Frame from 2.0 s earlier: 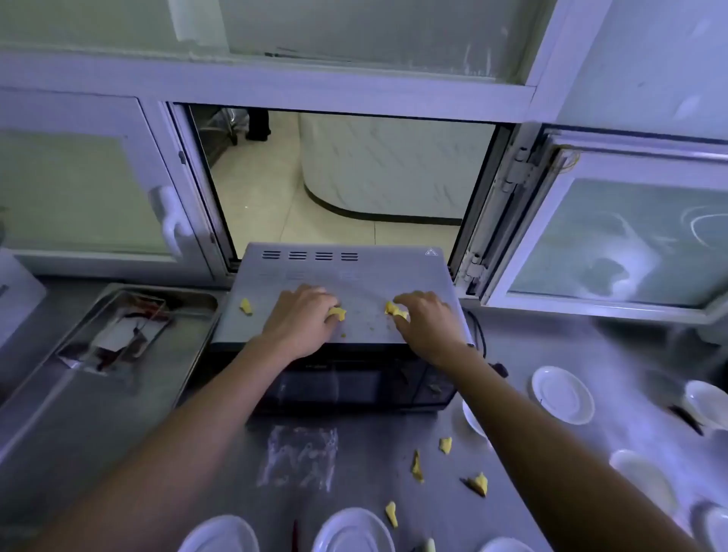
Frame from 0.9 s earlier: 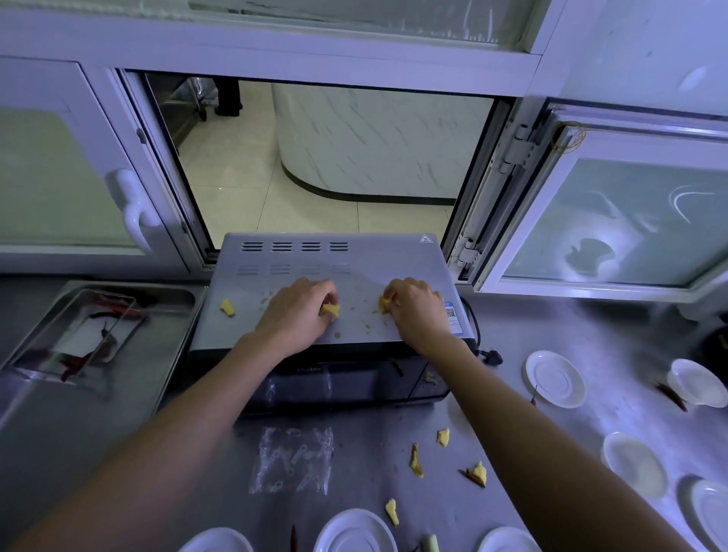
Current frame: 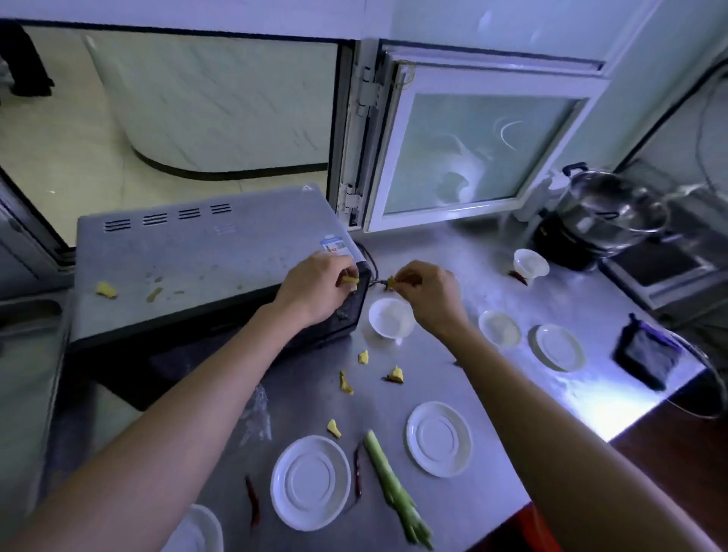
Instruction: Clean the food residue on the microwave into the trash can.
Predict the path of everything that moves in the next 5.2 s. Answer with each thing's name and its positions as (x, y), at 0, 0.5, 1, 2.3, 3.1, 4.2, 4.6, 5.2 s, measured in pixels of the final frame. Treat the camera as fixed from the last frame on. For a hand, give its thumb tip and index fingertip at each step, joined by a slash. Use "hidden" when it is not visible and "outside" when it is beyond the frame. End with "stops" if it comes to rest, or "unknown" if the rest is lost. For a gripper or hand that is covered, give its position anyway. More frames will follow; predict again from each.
yellow food scrap: (349, 279) (544, 389) outside (656, 523) (598, 529) hidden hidden hidden
yellow food scrap: (390, 282) (588, 412) outside outside (603, 543) hidden hidden hidden
left hand: (353, 282)/(353, 276) (548, 393)/(547, 388) outside (657, 523)/(659, 521) (599, 529)/(600, 528) (643, 505)/(635, 499) (698, 491)/(688, 480) outside
right hand: (397, 284)/(398, 285) (590, 419)/(594, 421) outside outside (607, 550)/(606, 547) (660, 540)/(652, 531) outside outside

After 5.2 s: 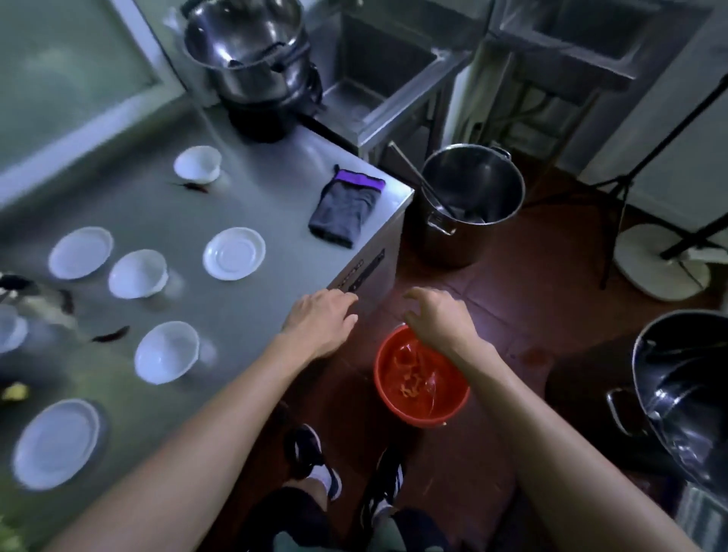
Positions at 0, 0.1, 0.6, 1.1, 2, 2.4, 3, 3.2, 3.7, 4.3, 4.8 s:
left hand: (356, 313)/(354, 294) (325, 313)/(324, 294) (140, 378)/(138, 353) outside outside outside outside outside outside outside outside
right hand: (407, 311)/(406, 301) (381, 302)/(379, 293) (204, 335)/(202, 313) outside outside outside outside outside outside outside outside

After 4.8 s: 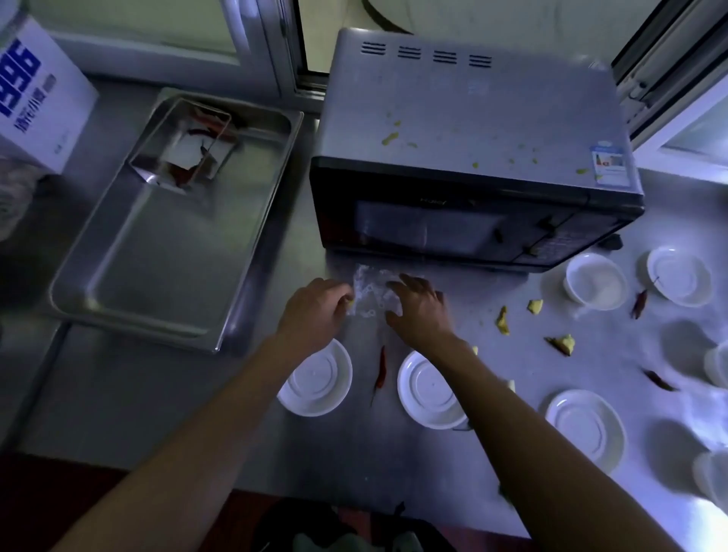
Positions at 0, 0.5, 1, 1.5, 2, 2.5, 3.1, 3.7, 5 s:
yellow food scrap: (347, 299) (350, 307) (338, 311) (355, 315) (430, 367) (598, 501) outside outside outside
clear plastic wrapper: (373, 291) (384, 292) (371, 291) (393, 300) (474, 358) (667, 541) outside outside outside
left hand: (342, 303)/(348, 301) (348, 307)/(348, 308) (334, 310)/(338, 310) (351, 314)/(354, 312) (426, 365)/(433, 364) (597, 500)/(603, 499) outside outside outside
right hand: (388, 312)/(387, 281) (364, 323)/(375, 274) (360, 314)/(371, 274) (385, 332)/(404, 292) (479, 390)/(479, 378) outside outside outside outside

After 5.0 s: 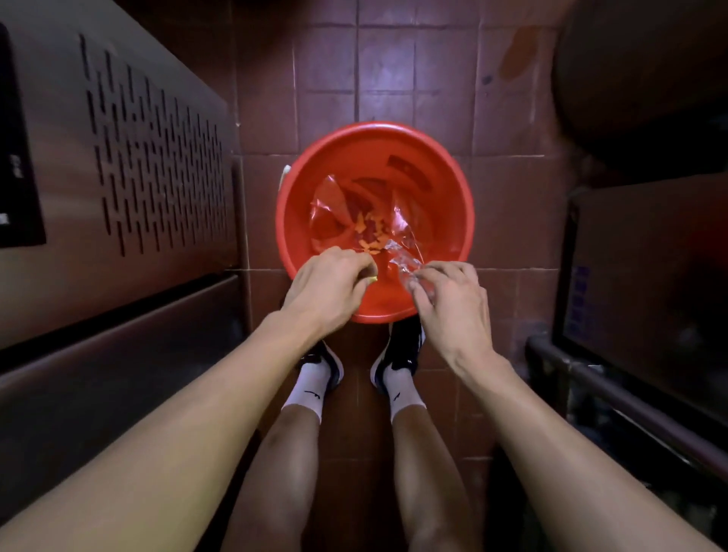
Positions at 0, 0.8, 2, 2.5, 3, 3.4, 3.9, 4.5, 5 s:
clear plastic wrapper: (403, 259) (382, 249) (334, 229) (346, 237) (354, 227) (354, 227) hidden hidden hidden
left hand: (369, 278)/(373, 273) (351, 263)/(358, 250) (309, 267)/(313, 238) (316, 271)/(321, 246) (318, 281)/(323, 248) (302, 281)/(289, 225) outside unknown
right hand: (413, 280)/(413, 276) (392, 262)/(396, 259) (341, 243)/(350, 229) (349, 250)/(359, 230) (363, 263)/(368, 236) (378, 274)/(383, 237) (127, 487)/(135, 349) unknown

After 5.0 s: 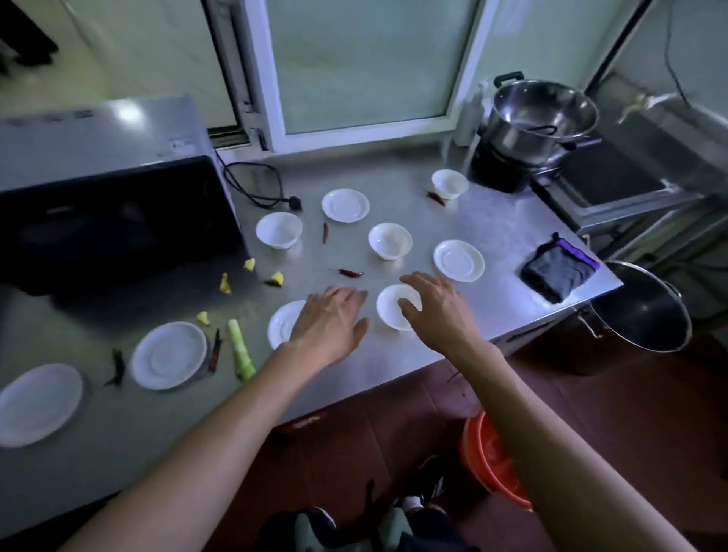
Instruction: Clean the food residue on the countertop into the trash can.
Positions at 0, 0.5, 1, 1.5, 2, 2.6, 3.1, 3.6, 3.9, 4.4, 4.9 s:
yellow food scrap: (249, 264) (249, 264) (249, 264) (249, 264) (252, 261) (253, 270) (259, 274) (320, 292) (421, 336) (558, 451) (595, 461)
yellow scrap with dark red chili piece: (274, 279) (274, 279) (274, 279) (274, 279) (272, 281) (276, 276) (291, 273) (361, 290) (466, 354) (617, 519) (645, 524)
left hand: (367, 317)/(363, 288) (252, 320)/(247, 302) (244, 298)/(240, 290) (247, 279)/(248, 270) (245, 265)/(250, 259) (245, 271)/(247, 266) (252, 274)/(256, 271) (317, 292)/(319, 291) (420, 336)/(424, 335) (564, 454)/(570, 456) (600, 463)/(608, 467)
right hand: (403, 300)/(403, 277) (294, 297)/(292, 276) (280, 287)/(273, 274) (275, 281)/(269, 270) (275, 279)/(278, 280) (281, 274)/(278, 274) (297, 276)/(293, 271) (364, 295)/(363, 286) (467, 363)/(466, 351) (619, 530)/(618, 513) (642, 532)/(641, 520)

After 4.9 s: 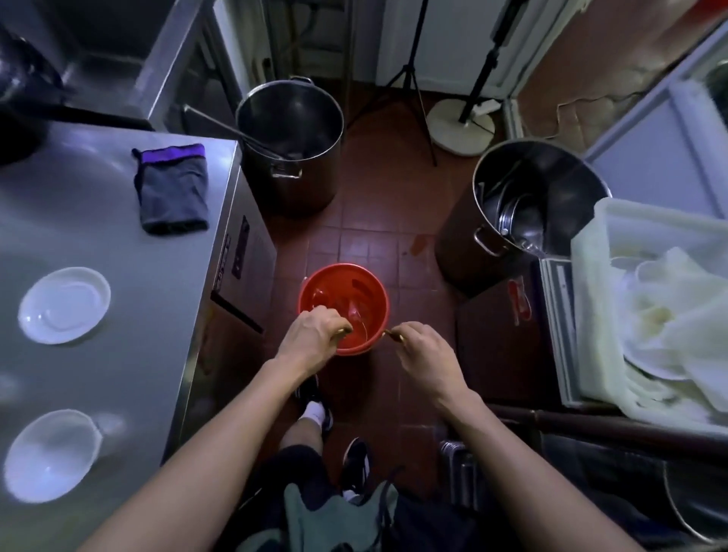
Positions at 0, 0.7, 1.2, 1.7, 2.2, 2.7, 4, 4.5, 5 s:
yellow food scrap: (342, 331) (325, 301) (329, 310) (321, 318) (332, 315) hidden hidden hidden hidden
yellow scrap with dark red chili piece: (395, 336) (368, 312) (358, 314) (340, 314) hidden hidden hidden hidden hidden
left hand: (343, 334)/(349, 328) (323, 300)/(329, 296) (330, 310)/(335, 306) (323, 316)/(327, 312) (333, 315)/(337, 311) (337, 318)/(339, 313) (298, 258)/(291, 251) (227, 295)/(213, 283) (65, 508)/(42, 492)
right hand: (397, 345)/(392, 335) (367, 315)/(364, 314) (360, 315)/(356, 314) (342, 315)/(339, 315) (354, 314)/(350, 311) (360, 317)/(357, 314) (337, 255)/(335, 248) (281, 277)/(265, 262) (124, 440)/(98, 423)

